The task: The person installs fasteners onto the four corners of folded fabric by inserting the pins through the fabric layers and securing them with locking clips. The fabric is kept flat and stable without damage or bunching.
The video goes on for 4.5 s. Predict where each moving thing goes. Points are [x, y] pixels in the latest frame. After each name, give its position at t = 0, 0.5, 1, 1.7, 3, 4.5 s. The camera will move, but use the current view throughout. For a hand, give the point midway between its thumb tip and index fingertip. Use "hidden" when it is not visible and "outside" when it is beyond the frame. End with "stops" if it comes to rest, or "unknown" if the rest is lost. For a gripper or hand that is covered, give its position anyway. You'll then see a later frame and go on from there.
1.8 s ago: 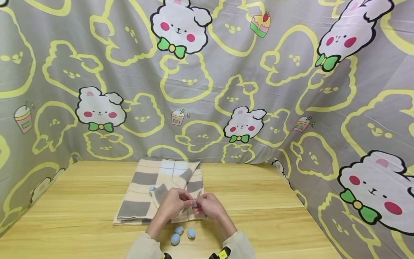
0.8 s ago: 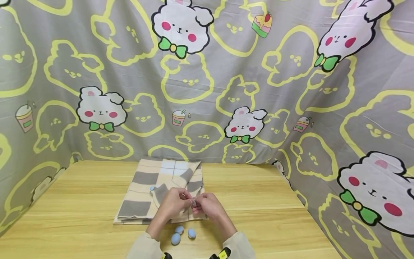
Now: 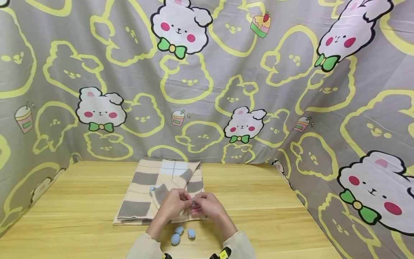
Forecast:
round blue locking clip: [179, 230] [179, 230] [179, 230] [179, 230] [178, 231] [187, 193]
left hand: [191, 204] [192, 204] [192, 206] [192, 204] [181, 231] [186, 192]

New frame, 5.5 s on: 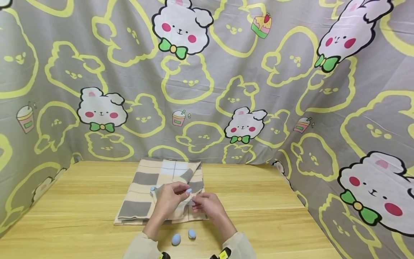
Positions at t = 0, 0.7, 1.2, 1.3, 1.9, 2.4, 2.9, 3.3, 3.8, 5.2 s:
round blue locking clip: [189, 191] [191, 194] [192, 192] [192, 193] [191, 194] [191, 196] [192, 196] [192, 196] [193, 194] [162, 184]
left hand: [189, 192] [192, 196] [188, 191] [189, 192] [189, 193] [189, 194] [190, 195] [190, 196] [190, 204] [160, 191]

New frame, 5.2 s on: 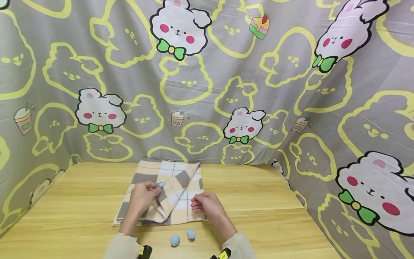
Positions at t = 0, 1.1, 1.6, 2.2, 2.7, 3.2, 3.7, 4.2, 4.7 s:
round blue locking clip: [160, 185] [157, 188] [158, 192] hidden hidden [160, 194] stops
left hand: [159, 192] [153, 194] [151, 190] [163, 190] [181, 198] [193, 206] [193, 207] [191, 205] [188, 202]
right hand: [192, 200] [195, 201] [203, 212] [202, 218] [200, 211] [200, 204] [198, 203] [207, 196] [218, 206]

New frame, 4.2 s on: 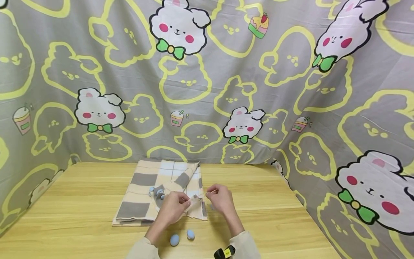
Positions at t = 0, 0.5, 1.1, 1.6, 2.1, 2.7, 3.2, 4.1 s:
small fastener pin: hidden [210, 206] [211, 206] [212, 205] [206, 199] [197, 201] stops
right hand: [207, 195] [217, 206] [215, 209] [218, 206] [206, 202] [197, 208] stops

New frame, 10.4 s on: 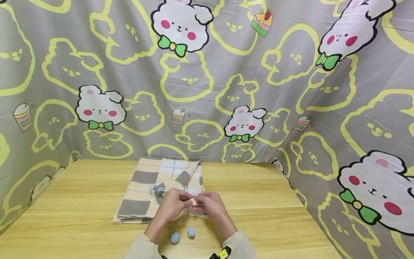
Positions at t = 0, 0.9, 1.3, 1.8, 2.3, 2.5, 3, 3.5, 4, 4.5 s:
round blue locking clip: [175, 237] [175, 239] [174, 239] [174, 230] [181, 206] [184, 197] [186, 192] [188, 191] [189, 191] [191, 193]
left hand: [192, 203] [177, 236] [176, 239] [177, 230] [182, 204] [185, 200] [186, 195] [188, 192] [189, 193] [191, 194]

